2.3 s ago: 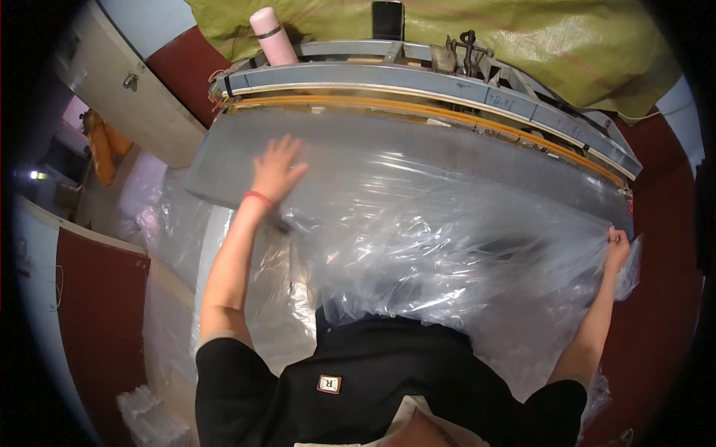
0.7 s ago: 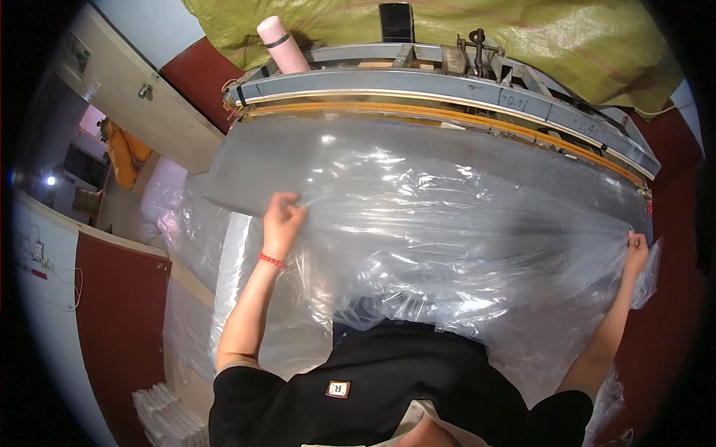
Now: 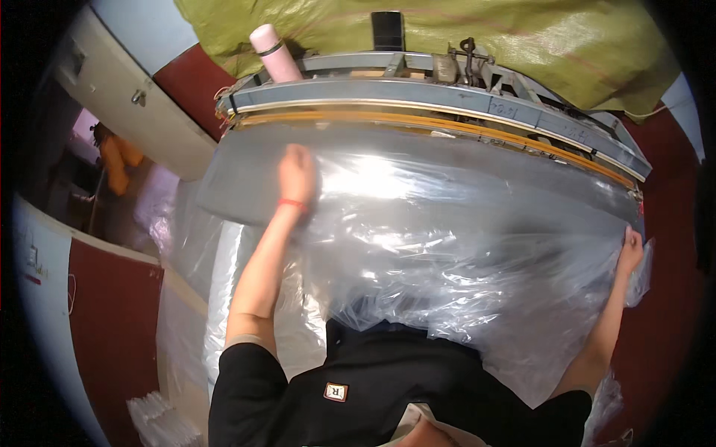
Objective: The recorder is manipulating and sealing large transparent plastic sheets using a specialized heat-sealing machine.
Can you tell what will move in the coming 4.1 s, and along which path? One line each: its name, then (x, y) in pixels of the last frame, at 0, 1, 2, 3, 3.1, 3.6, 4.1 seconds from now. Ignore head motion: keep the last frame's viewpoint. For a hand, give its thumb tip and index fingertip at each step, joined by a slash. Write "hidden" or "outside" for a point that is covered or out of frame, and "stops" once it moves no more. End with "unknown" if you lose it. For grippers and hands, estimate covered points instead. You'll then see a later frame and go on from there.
large clear plastic sheet: (431, 240) (433, 215) (529, 271) (552, 337) (552, 337) (552, 337) hidden
large clear plastic sheet: hidden hidden hidden (257, 301) (257, 301) (261, 291) (227, 297)
left hand: (306, 151)/(303, 153) (265, 124)/(265, 124) (465, 313)/(479, 306) (240, 244)/(235, 234) (232, 244)/(226, 235) (228, 251)/(227, 250) (168, 257)/(168, 259)
right hand: (628, 226)/(628, 232) (613, 173)/(615, 175) (576, 392)/(580, 393) (630, 342)/(636, 333) (578, 320)/(588, 297) (597, 314)/(598, 308) (637, 283)/(634, 245)

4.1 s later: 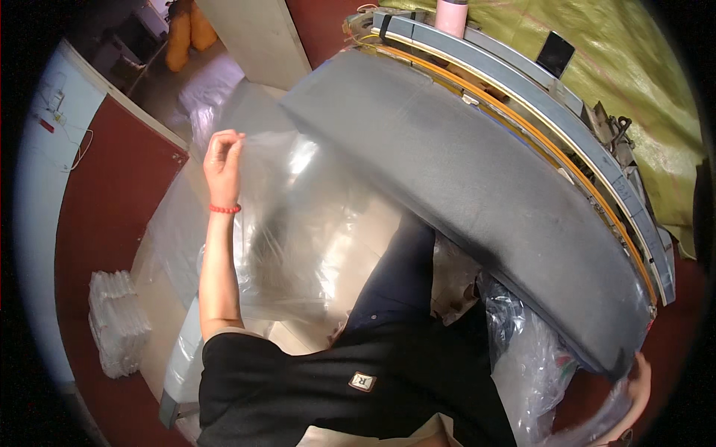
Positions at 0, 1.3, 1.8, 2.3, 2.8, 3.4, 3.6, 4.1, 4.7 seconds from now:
large clear plastic sheet: (308, 223) (442, 279) (478, 243) (558, 269) (529, 274) (449, 220) (413, 223) (351, 222) (371, 251)
left hand: (239, 143)/(238, 145) (291, 118)/(300, 111) (365, 96)/(355, 78) (400, 102)/(392, 82) (345, 80)/(341, 64) (299, 106)/(294, 89) (255, 206)/(243, 195) (201, 314)/(201, 314) (343, 172)/(362, 142)
right hand: (622, 384)/(636, 354) (629, 386)/(630, 382) (613, 355)/(614, 354) (670, 345)/(674, 344) (617, 342)/(628, 343) (623, 299)/(631, 295) (640, 285)/(646, 282) (639, 253)/(648, 245) (528, 212)/(527, 187)

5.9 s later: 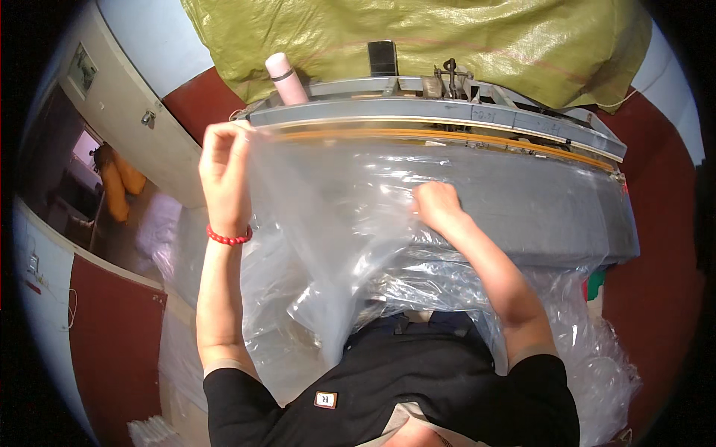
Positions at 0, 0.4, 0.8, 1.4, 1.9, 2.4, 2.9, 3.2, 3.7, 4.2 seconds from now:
large clear plastic sheet: (341, 229) (347, 238) (433, 263) (483, 224) (476, 228) (475, 225) (404, 233) (367, 228) (389, 243) (405, 248)
left hand: (250, 137)/(250, 134) (317, 105)/(312, 101) (330, 199)/(331, 197) (344, 169)/(340, 168) (325, 188)/(322, 187) (328, 191)/(326, 184) (207, 228)/(205, 230) (245, 174)/(241, 157) (286, 185)/(280, 170) (293, 168)/(288, 165)
right hand: (416, 198)/(417, 193) (335, 275)/(333, 252) (591, 256)/(587, 249) (612, 189)/(615, 178) (583, 190)/(591, 188) (584, 180)/(591, 180) (602, 180)/(606, 183) (610, 190)/(614, 191) (628, 212)/(631, 214) (648, 239)/(646, 238)

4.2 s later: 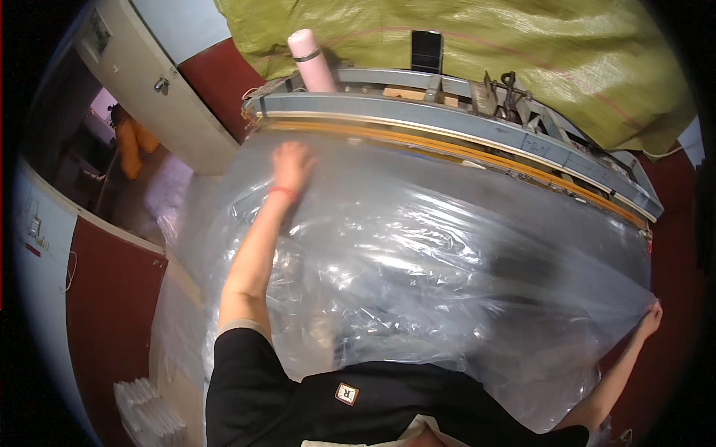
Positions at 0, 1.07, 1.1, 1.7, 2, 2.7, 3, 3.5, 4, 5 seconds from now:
large clear plastic sheet: (420, 268) (473, 246) (469, 247) (445, 258) (393, 276) (413, 310) (422, 323) (489, 283) (501, 296) (486, 301)
left hand: (312, 160)/(306, 156) (274, 127)/(276, 130) (274, 127)/(277, 130) (280, 157)/(282, 156) (270, 192)/(270, 189) (335, 307)/(336, 305) (217, 217)/(218, 215) (256, 150)/(237, 144) (566, 259)/(565, 259) (389, 317)/(393, 315)
right hand: (657, 304)/(656, 302) (644, 227)/(642, 230) (645, 228)/(643, 230) (657, 276)/(659, 278) (557, 165)/(561, 146) (637, 253)/(637, 254) (666, 307)/(665, 312) (647, 291)/(648, 297) (649, 277)/(648, 280) (648, 274)/(648, 275)

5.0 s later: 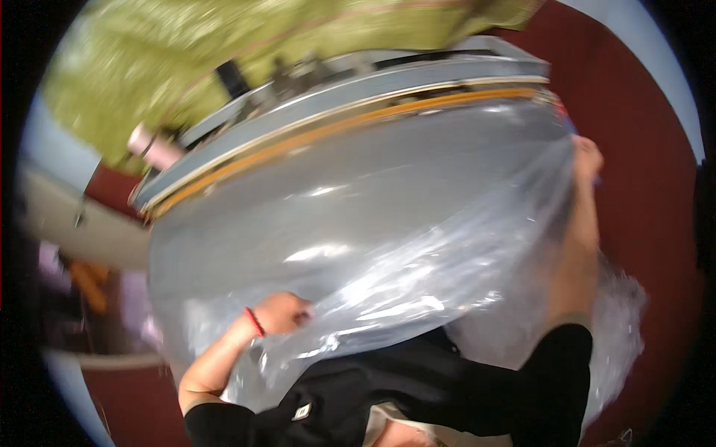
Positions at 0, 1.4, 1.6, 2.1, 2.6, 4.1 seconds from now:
large clear plastic sheet: (386, 263) (330, 267) (338, 259) (345, 224) (343, 229) (331, 309)
left hand: (304, 319)/(309, 315) (213, 226)/(210, 224) (196, 213)/(196, 214) (177, 197)/(178, 202) (170, 201)/(173, 202) (187, 323)/(188, 314)
right hand: (578, 139)/(579, 140) (612, 154)/(610, 152) (615, 143)/(613, 141) (531, 94)/(533, 98) (538, 95)/(539, 98) (587, 130)/(592, 131)

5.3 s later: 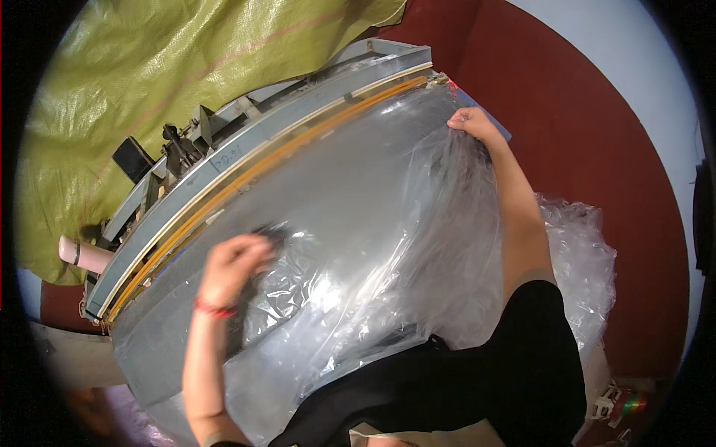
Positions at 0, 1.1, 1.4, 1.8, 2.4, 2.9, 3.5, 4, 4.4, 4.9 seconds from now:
large clear plastic sheet: (358, 268) (275, 330) (277, 323) (274, 317) (285, 315) (276, 290) (277, 286) (284, 306) (260, 355) (239, 376)
left hand: (261, 246)/(268, 248) (165, 405)/(166, 394) (185, 393)/(186, 393) (186, 386)/(179, 382) (154, 323)/(151, 323) (119, 319)/(123, 320) (114, 318)/(118, 316) (139, 318)/(144, 319) (170, 316)/(168, 320) (172, 339)/(159, 339)
right hand: (449, 122)/(453, 125) (448, 110)/(458, 112) (452, 108)/(461, 112) (457, 108)/(463, 112) (484, 107)/(482, 110) (409, 84)/(411, 88) (412, 82)/(415, 80) (483, 99)/(485, 102) (322, 134)/(318, 120) (179, 313)/(179, 316)

